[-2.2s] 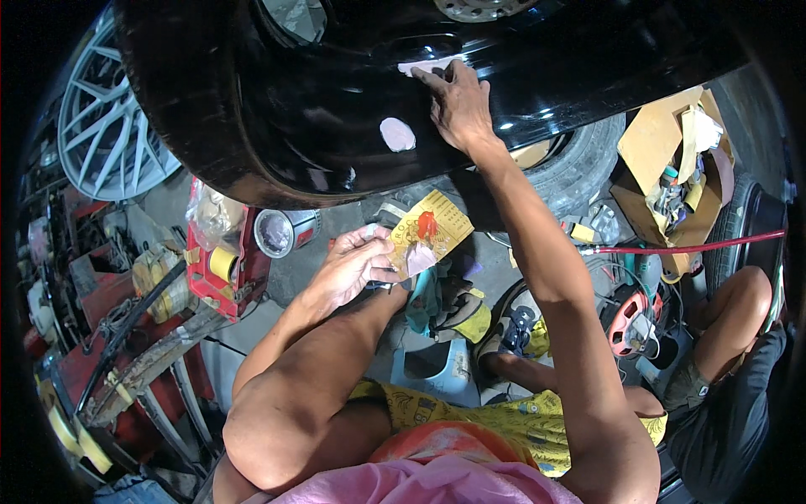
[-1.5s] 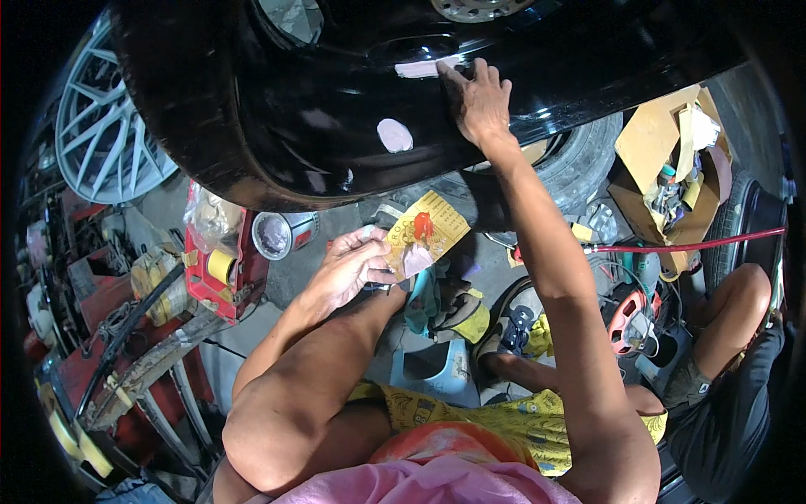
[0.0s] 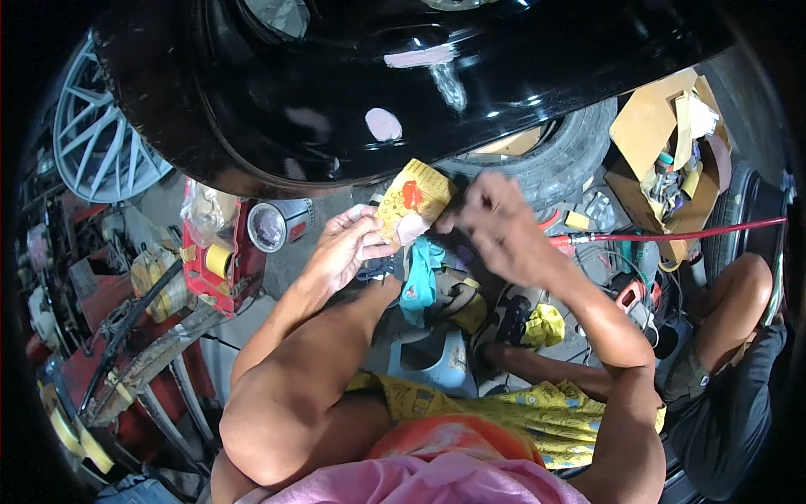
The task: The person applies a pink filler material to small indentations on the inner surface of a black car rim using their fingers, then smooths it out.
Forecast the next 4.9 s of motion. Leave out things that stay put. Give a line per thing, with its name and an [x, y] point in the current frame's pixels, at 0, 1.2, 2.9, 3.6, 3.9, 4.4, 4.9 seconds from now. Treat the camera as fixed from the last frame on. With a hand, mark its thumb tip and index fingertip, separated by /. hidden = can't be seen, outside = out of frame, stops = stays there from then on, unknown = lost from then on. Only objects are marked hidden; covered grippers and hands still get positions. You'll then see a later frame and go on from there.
yellow mixing card with pink filler: [413, 203] [416, 219] stops
right hand: [482, 223]/[452, 215] [471, 74]/[452, 44] [445, 73]/[426, 51] [473, 68]/[454, 46] [446, 70]/[433, 49] [445, 75]/[427, 53] [431, 77]/[417, 54]

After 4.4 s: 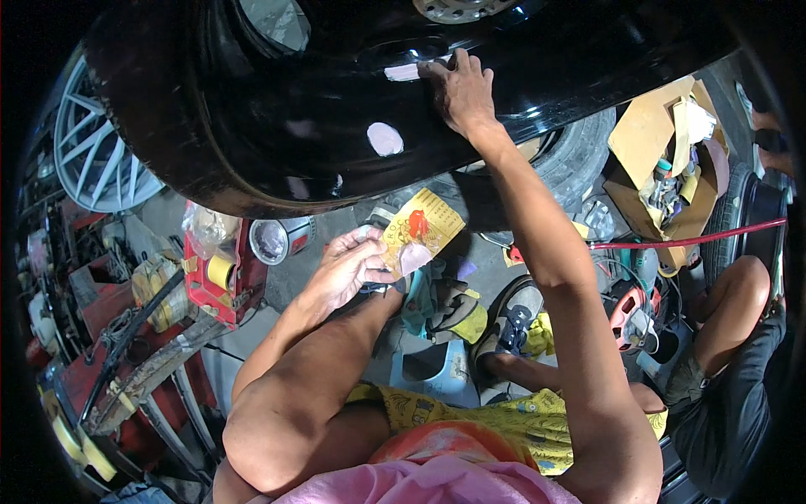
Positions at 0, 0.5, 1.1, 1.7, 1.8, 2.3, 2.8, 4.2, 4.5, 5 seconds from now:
yellow mixing card with pink filler: [419, 233] [420, 233] [418, 232] [410, 219] [415, 216] [412, 216] [418, 229] stops
right hand: [445, 87]/[427, 64] [432, 89]/[417, 66] [473, 86]/[458, 56] [469, 231]/[437, 212] [459, 256]/[428, 236] [459, 248]/[441, 249] [437, 87]/[426, 64] [437, 91]/[419, 65] [450, 90]/[435, 61] [461, 85]/[444, 58]

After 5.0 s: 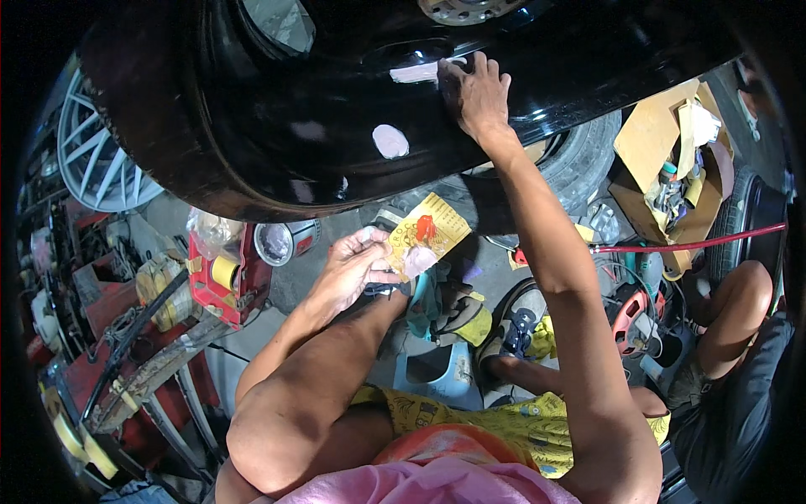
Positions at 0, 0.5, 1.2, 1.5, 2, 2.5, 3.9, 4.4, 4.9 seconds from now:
right hand: [465, 87]/[448, 60] [440, 98]/[429, 67] [421, 101]/[408, 72] [453, 90]/[432, 62] [430, 92]/[413, 65] [466, 86]/[449, 59] [454, 102]/[440, 73] [431, 111]/[422, 78] [490, 119]/[473, 92]

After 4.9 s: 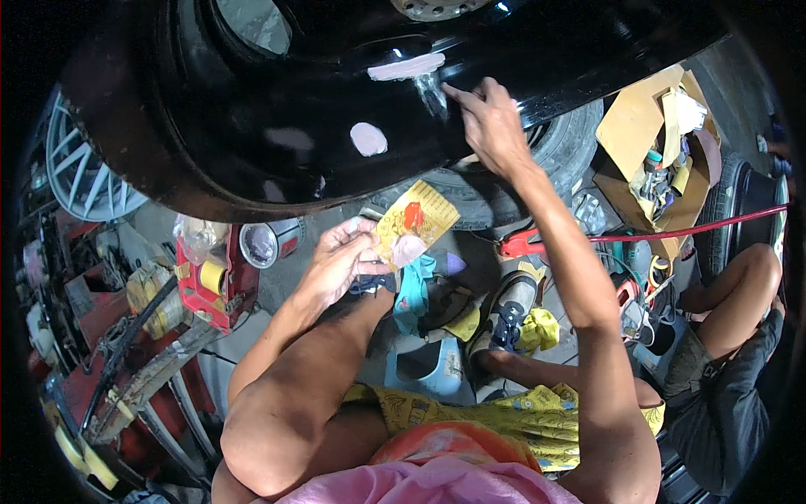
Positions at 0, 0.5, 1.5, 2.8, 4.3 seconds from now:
yellow mixing card with pink filler: [413, 224] [423, 199] [424, 229] [426, 234] [425, 239]
left hand: [373, 233]/[377, 228] [386, 205]/[396, 201] [381, 229]/[386, 228] [381, 234]/[388, 233] [383, 240]/[390, 237]
right hand: [468, 112]/[450, 86] [466, 235]/[427, 208] [467, 116]/[435, 98] [460, 104]/[429, 85] [463, 112]/[432, 94]

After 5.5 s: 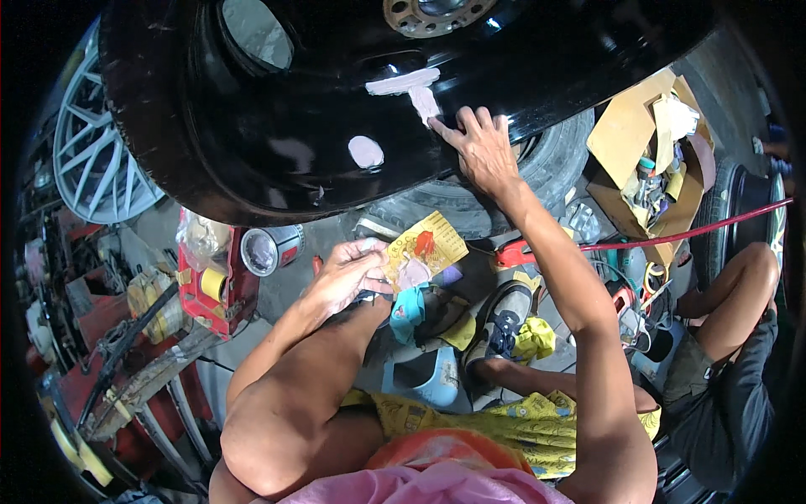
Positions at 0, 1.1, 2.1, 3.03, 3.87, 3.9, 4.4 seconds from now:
yellow mixing card with pink filler: [422, 251] [425, 251] [426, 250] [424, 212] [429, 245] stops
left hand: [381, 251]/[388, 248] [385, 251]/[390, 248] [384, 251]/[392, 248] [386, 221]/[396, 218] [387, 242]/[395, 241] stops
right hand: [464, 138]/[435, 115] [477, 139]/[448, 120] [448, 103]/[427, 79] [457, 260]/[429, 240] [469, 122]/[433, 106] [469, 117]/[433, 101] [469, 135]/[437, 116]

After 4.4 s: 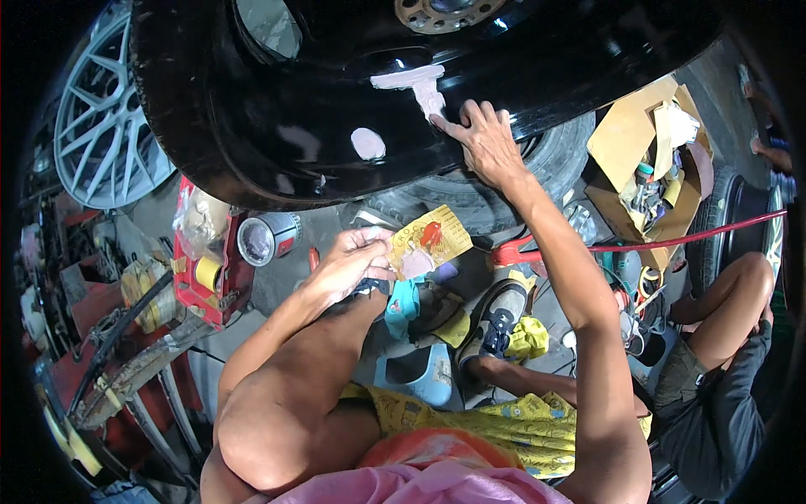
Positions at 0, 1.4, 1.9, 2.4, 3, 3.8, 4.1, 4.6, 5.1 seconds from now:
right hand: [469, 132]/[438, 113] [466, 119]/[440, 97] [476, 111]/[443, 91] [475, 124]/[447, 102] [466, 126]/[436, 107] [444, 110]/[425, 85] [445, 123]/[426, 96] [456, 124]/[426, 100] [480, 145]/[450, 121]

